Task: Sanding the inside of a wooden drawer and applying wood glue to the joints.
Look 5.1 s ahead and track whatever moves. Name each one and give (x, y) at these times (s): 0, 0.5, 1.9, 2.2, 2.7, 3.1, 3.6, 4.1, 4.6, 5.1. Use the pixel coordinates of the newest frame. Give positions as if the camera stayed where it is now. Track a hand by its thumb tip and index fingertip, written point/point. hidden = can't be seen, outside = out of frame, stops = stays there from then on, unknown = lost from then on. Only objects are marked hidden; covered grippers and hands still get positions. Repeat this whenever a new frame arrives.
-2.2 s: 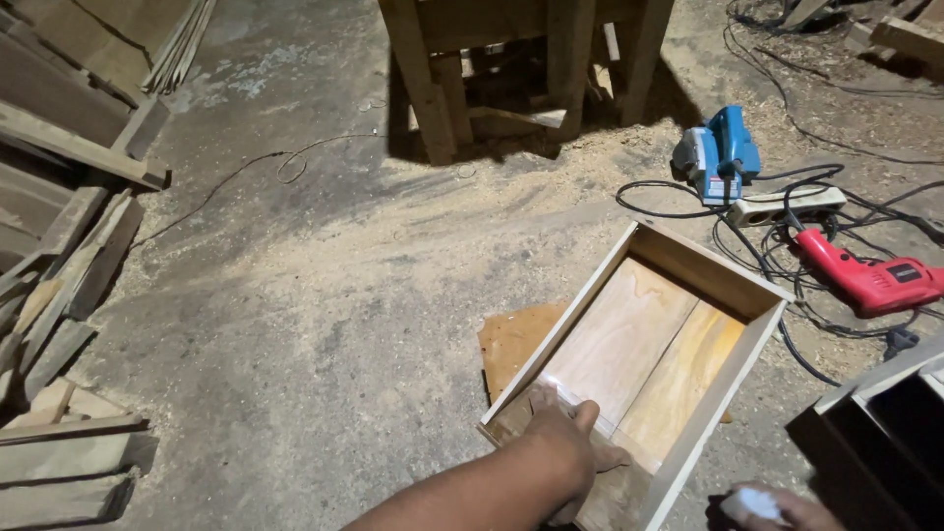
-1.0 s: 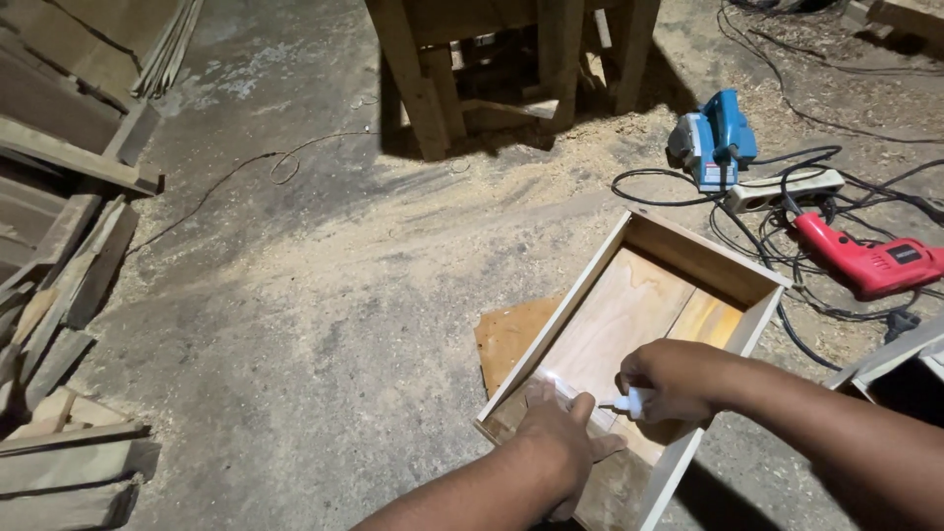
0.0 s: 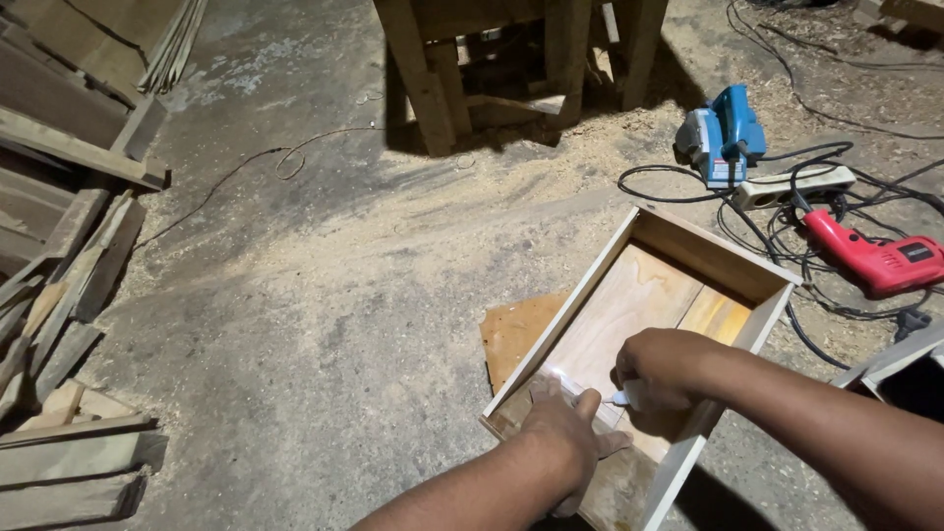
small white glue bottle: (627, 397) (625, 394) (625, 390) (625, 390) (630, 388) (639, 389) (651, 371) (667, 347) (670, 330) (661, 323)
left hand: (543, 518)/(629, 440) (541, 518)/(629, 439) (543, 513)/(629, 437) (546, 513)/(626, 436) (547, 503)/(607, 426) (545, 503)/(595, 419) (543, 504)/(588, 418) (544, 508)/(581, 423) (542, 509)/(588, 409) (539, 503)/(591, 405)
right hand: (641, 409)/(632, 396) (632, 390)/(626, 390) (648, 394)/(626, 387) (646, 390)/(626, 386) (648, 399)/(628, 388) (646, 402)/(637, 391) (660, 388)/(645, 370) (665, 368)/(654, 344) (665, 346)/(660, 322) (656, 339)/(664, 307)

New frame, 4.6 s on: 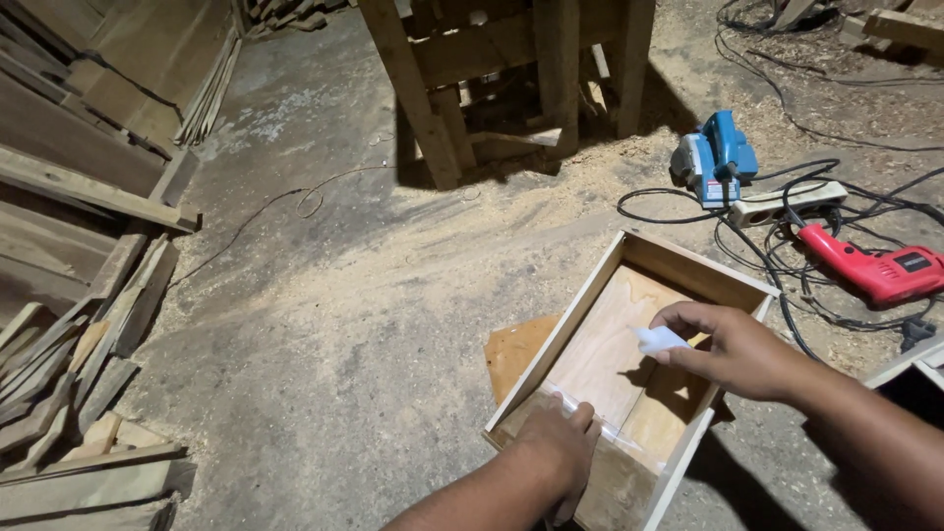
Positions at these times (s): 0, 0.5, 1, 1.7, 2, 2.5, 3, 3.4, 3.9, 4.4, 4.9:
small white glue bottle: (661, 342) (653, 336) (651, 335) (652, 334) (653, 333) (654, 335) (653, 335) (655, 335) (654, 336) (650, 341) (587, 373)
left hand: (548, 523)/(590, 423) (544, 517)/(594, 419) outside/(594, 419) (582, 467)/(596, 428) (593, 457)/(583, 438) (598, 445)/(582, 431) (602, 444)/(584, 435) (604, 448)/(587, 435) (614, 460)/(594, 433) (612, 463)/(602, 419) (610, 469)/(596, 414)
right hand: (656, 358)/(652, 335) (648, 351)/(655, 321) (646, 350)/(655, 322) (649, 349)/(660, 319) (649, 349)/(661, 320) (649, 350)/(661, 321) (650, 351)/(661, 321) (649, 350)/(663, 321) (647, 349)/(661, 321) (642, 356)/(653, 331) (599, 386)/(588, 364)

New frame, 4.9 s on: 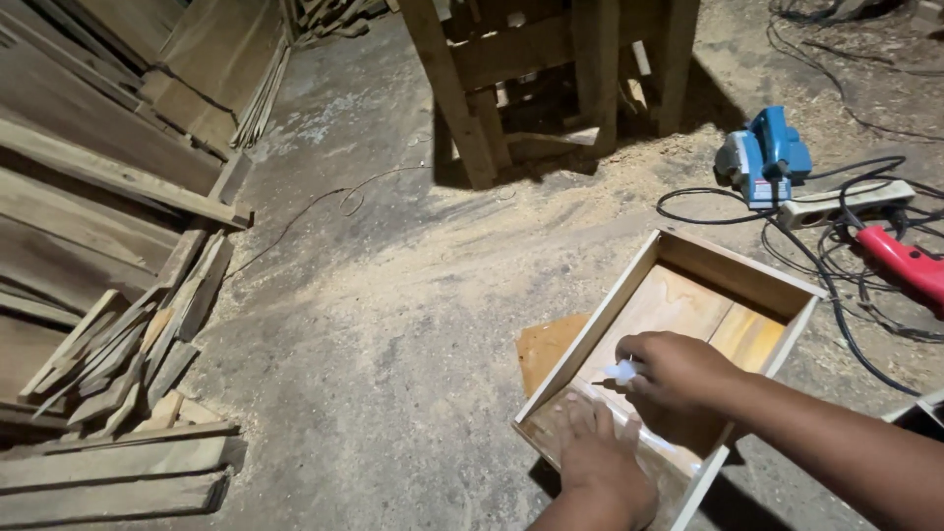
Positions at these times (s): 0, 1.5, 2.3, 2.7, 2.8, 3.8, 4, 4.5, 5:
small white glue bottle: (622, 372) (600, 370) (601, 366) (600, 366) (600, 367) (600, 367) (601, 366) (615, 370) (641, 360)
left hand: (645, 470)/(631, 414) (639, 478)/(601, 411) (640, 478)/(602, 410) (639, 476)/(603, 413) (639, 477)/(604, 414) (639, 467)/(598, 405) (640, 463)/(593, 405) (640, 463)/(589, 400) (647, 459)/(592, 395)
right hand: (635, 385)/(624, 362) (608, 382)/(602, 358) (611, 376)/(597, 354) (611, 376)/(594, 356) (611, 375)/(595, 357) (614, 375)/(599, 359) (616, 376)/(603, 361) (618, 377)/(614, 362) (641, 365)/(633, 356)

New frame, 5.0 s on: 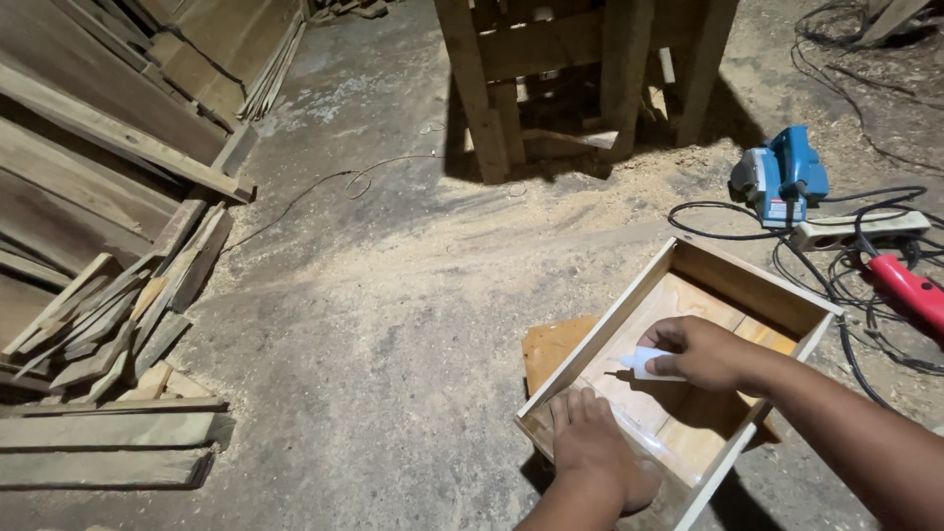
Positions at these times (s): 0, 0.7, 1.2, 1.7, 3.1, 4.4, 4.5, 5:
small white glue bottle: (651, 363) (684, 350) (699, 347) (705, 344) (724, 341) (700, 417) (699, 421) (694, 422)
left hand: (651, 462)/(598, 394) (667, 468)/(598, 393) (669, 464)/(599, 387) (662, 463)/(597, 387) (615, 428)/(579, 398) (664, 462)/(589, 402) (664, 465)/(592, 409) (669, 467)/(591, 415)
right hand: (650, 369)/(643, 359) (686, 352)/(672, 341) (702, 349)/(689, 338) (710, 346)/(697, 336) (732, 345)/(720, 328) (714, 432)/(702, 429) (714, 432)/(697, 429) (706, 441)/(692, 434)

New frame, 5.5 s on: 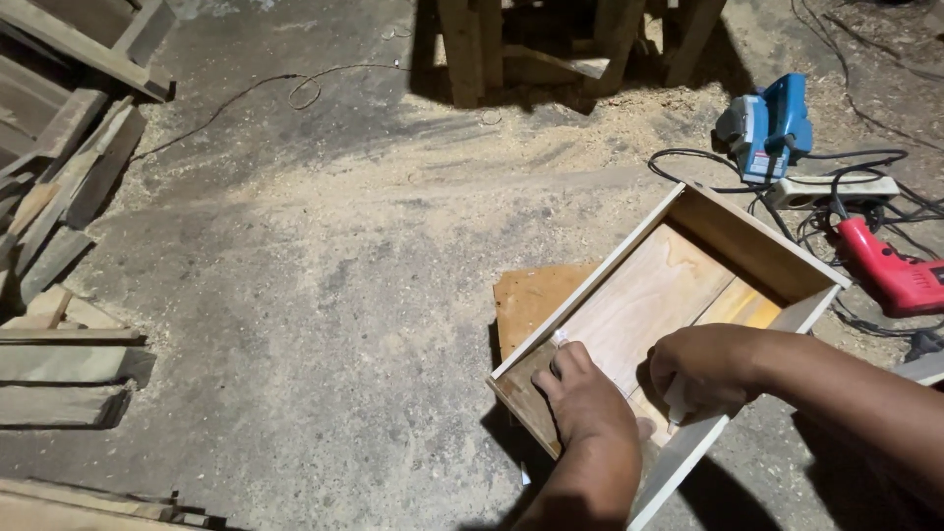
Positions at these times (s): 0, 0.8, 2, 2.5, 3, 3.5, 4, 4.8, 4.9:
small white glue bottle: (679, 397) (676, 397) (691, 380) (778, 366) (773, 471) (764, 476) (764, 479) hidden hidden
left hand: (644, 430)/(572, 380) (643, 429)/(571, 390) (649, 436)/(572, 381) (648, 432)/(567, 374) (655, 436)/(571, 360) (661, 431)/(577, 349) (662, 439)/(568, 345) (632, 434)/(588, 317) (631, 433)/(591, 318)
right hand: (694, 416)/(676, 411) (685, 419)/(676, 411) (699, 392)/(685, 388) (792, 378)/(764, 353) (764, 484)/(760, 461) (741, 476)/(754, 459) (756, 496)/(814, 460) (707, 487)/(690, 441) (704, 485)/(687, 445)

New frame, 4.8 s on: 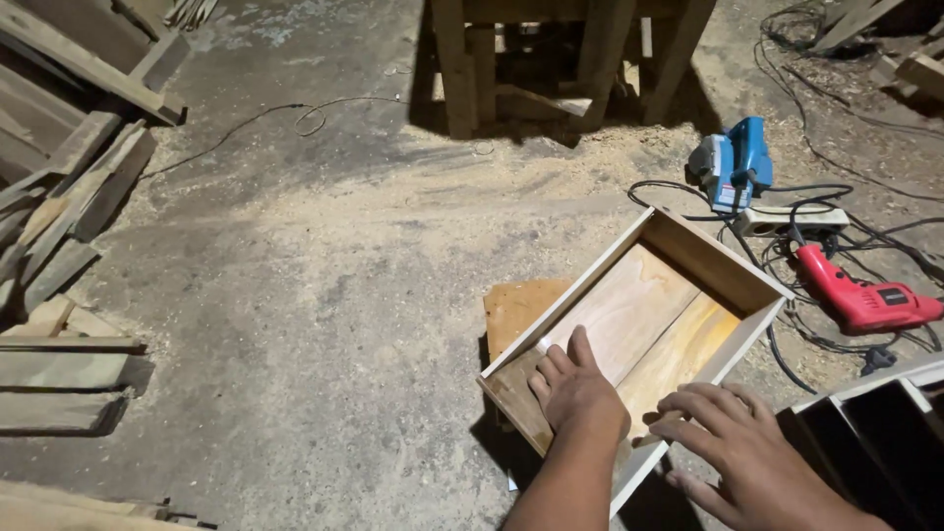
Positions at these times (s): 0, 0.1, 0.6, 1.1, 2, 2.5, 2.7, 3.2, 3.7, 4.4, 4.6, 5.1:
left hand: (607, 431)/(567, 323) (607, 430)/(570, 324) (604, 424)/(570, 325) (590, 397)/(562, 313) (592, 436)/(596, 416) (608, 491)/(625, 455) (598, 452)/(587, 408) (593, 431)/(581, 379) (596, 422)/(580, 372) (592, 404)/(559, 365) (599, 410)/(569, 365) (620, 441)/(596, 396)
right hand: (673, 475)/(658, 433) (671, 474)/(655, 437) (653, 488)/(639, 446) (644, 459)/(640, 438) (654, 453)/(646, 432) (655, 462)/(645, 443) (644, 452)/(644, 437) (645, 451)/(648, 439) (646, 453)/(651, 436) (660, 452)/(654, 438) (666, 471)/(651, 436) (661, 459)/(652, 434)

